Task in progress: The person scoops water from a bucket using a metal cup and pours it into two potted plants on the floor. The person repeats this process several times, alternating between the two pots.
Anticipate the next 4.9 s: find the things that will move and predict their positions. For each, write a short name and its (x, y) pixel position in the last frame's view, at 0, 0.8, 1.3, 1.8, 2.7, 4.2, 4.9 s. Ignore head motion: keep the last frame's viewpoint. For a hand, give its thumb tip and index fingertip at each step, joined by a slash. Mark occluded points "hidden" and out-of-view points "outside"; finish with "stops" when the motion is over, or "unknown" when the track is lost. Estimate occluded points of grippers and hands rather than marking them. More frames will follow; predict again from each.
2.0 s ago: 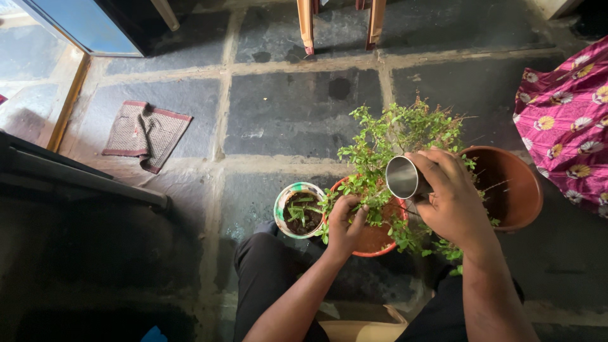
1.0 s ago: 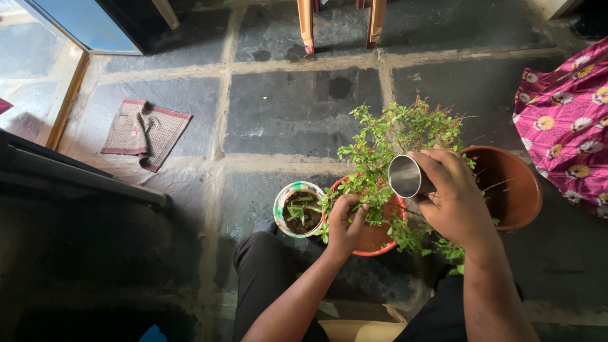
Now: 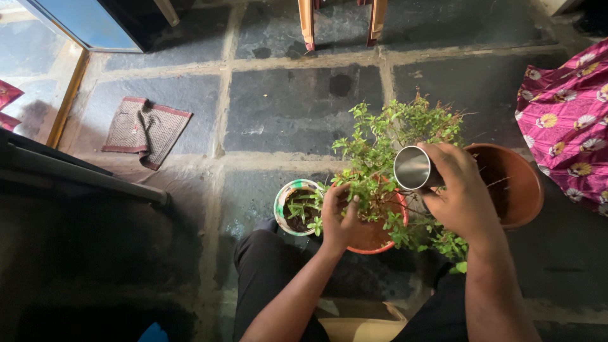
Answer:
steel cup: (417, 168) (408, 167) (399, 169) (391, 173) (417, 159) (414, 167) (412, 172)
left hand: (356, 198)/(351, 186) (365, 207)/(356, 183) (373, 213)/(359, 186) (371, 213)/(360, 186) (375, 216)/(370, 194) (388, 221)/(375, 187) (387, 218)/(373, 189)
right hand: (415, 190)/(420, 146) (406, 188)/(413, 146) (399, 191)/(403, 149) (399, 192)/(393, 154) (410, 178)/(429, 137) (414, 187)/(418, 147) (418, 192)/(415, 151)

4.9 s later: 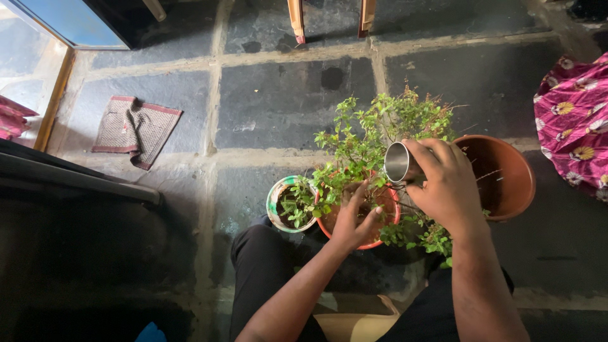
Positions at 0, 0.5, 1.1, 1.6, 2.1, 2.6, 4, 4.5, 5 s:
steel cup: (403, 162) (400, 164) (402, 162) (402, 156) (407, 160) (399, 192) (420, 220) (413, 225) (410, 224)
left hand: (380, 210)/(366, 181) (380, 211)/(368, 181) (381, 211)/(370, 180) (383, 213)/(374, 184) (383, 215)/(374, 186) (370, 203)/(366, 183) (346, 220)/(345, 211) (344, 226)/(344, 217) (337, 222)/(329, 207)
right hand: (409, 183)/(404, 141) (405, 186)/(401, 143) (405, 183)/(404, 142) (391, 179)/(411, 132) (394, 184)/(411, 139) (383, 212)/(399, 179) (402, 232)/(426, 210) (395, 236)/(419, 210) (392, 234)/(416, 211)

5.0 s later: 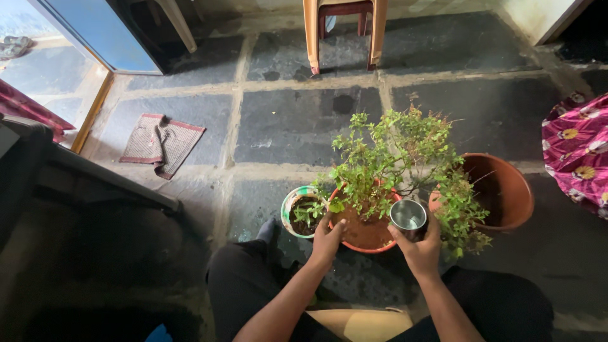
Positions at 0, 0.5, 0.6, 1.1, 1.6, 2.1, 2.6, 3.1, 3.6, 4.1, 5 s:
steel cup: (409, 219) (406, 219) (408, 217) (410, 215) (407, 213) (406, 212) (403, 214) (401, 209) (395, 201) (393, 198) (389, 202)
left hand: (343, 222)/(335, 210) (345, 221)/(334, 207) (345, 221)/(335, 208) (344, 218)/(330, 209) (341, 218)/(331, 207) (339, 214)/(330, 206) (340, 214)/(333, 208) (349, 217)/(340, 200) (356, 221)/(351, 205) (356, 219)/(353, 207) (363, 213)/(358, 205)
right hand: (392, 227)/(414, 208) (390, 230)/(412, 208) (392, 229)/(412, 210) (394, 226)/(418, 206) (390, 225)/(404, 206) (389, 224)/(405, 206) (388, 225)/(405, 204) (387, 222)/(403, 202) (383, 210)/(405, 188) (385, 209)/(402, 185) (386, 215)/(392, 190)

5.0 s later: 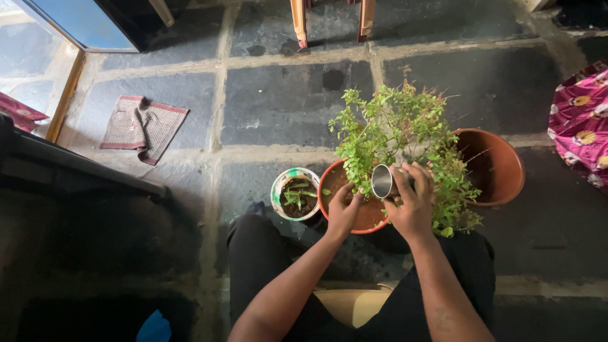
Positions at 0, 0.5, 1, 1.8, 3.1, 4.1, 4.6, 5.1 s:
steel cup: (389, 181) (391, 182) (396, 178) (395, 174) (403, 156) (408, 151) (396, 155) (394, 151)
left hand: (361, 193)/(355, 184) (364, 191)/(356, 183) (366, 191)/(357, 184) (365, 191)/(357, 182) (353, 182)/(355, 183) (358, 187)/(357, 181) (356, 190)/(359, 184) (359, 195)/(360, 189)
right hand: (385, 195)/(391, 169) (388, 194)/(394, 169) (390, 189)/(402, 165) (386, 187)/(404, 160) (389, 169)/(415, 141) (397, 167)/(417, 130) (389, 175)/(400, 138) (391, 170)/(396, 133)

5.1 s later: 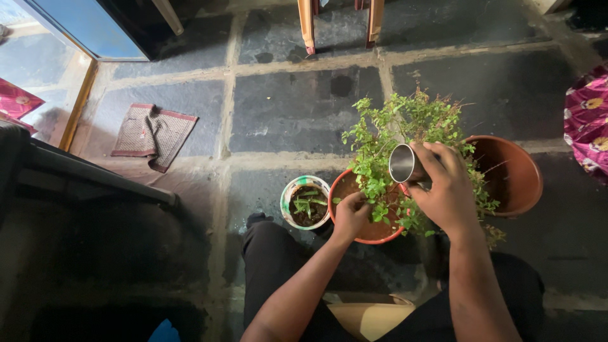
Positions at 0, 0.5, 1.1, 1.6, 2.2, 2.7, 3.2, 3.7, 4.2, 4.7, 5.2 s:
steel cup: (409, 163) (410, 170) (413, 171) (411, 171) (406, 167) (404, 170) (405, 169) (395, 171) (371, 181) (419, 168) (430, 196)
left hand: (370, 205)/(371, 199) (371, 205)/(372, 197) (371, 205)/(371, 198) (372, 206)/(371, 198) (372, 206)/(371, 196) (370, 201)/(370, 194) (370, 201)/(372, 195) (369, 198)/(371, 193) (361, 192)/(360, 183) (354, 188)/(353, 179) (352, 186)/(345, 176)
right hand: (406, 183)/(412, 145) (417, 191)/(412, 150) (420, 191)/(414, 152) (419, 191)/(412, 152) (412, 188)/(407, 147) (409, 189)/(404, 151) (410, 187)/(405, 149) (393, 191)/(397, 152) (365, 199)/(377, 161) (404, 183)/(431, 151) (417, 211)/(438, 184)

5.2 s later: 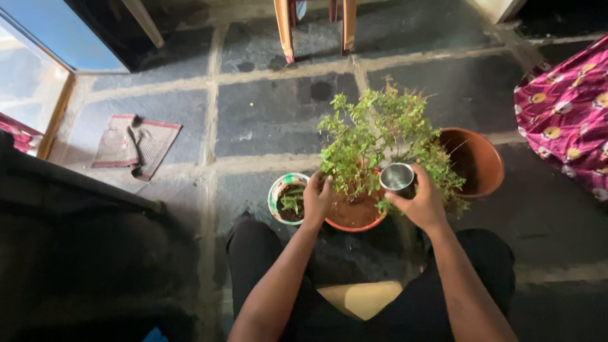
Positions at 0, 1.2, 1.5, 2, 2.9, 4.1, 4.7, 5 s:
steel cup: (399, 181) (361, 185) (352, 178) (362, 165) (354, 156) (324, 170) (353, 175) (363, 172)
left hand: (330, 179)/(324, 170) (367, 201)/(347, 173) (361, 195)/(338, 166) (369, 185)/(351, 154) (364, 172)/(343, 148) (335, 183)/(309, 163) (361, 193)/(340, 168) (371, 187)/(353, 163)
right hand: (389, 195)/(406, 170) (354, 197)/(368, 172) (398, 161)/(379, 158) (390, 147)/(377, 141) (365, 139)/(355, 139) (387, 128)/(384, 124) (380, 151)/(371, 151) (381, 151)/(373, 150)

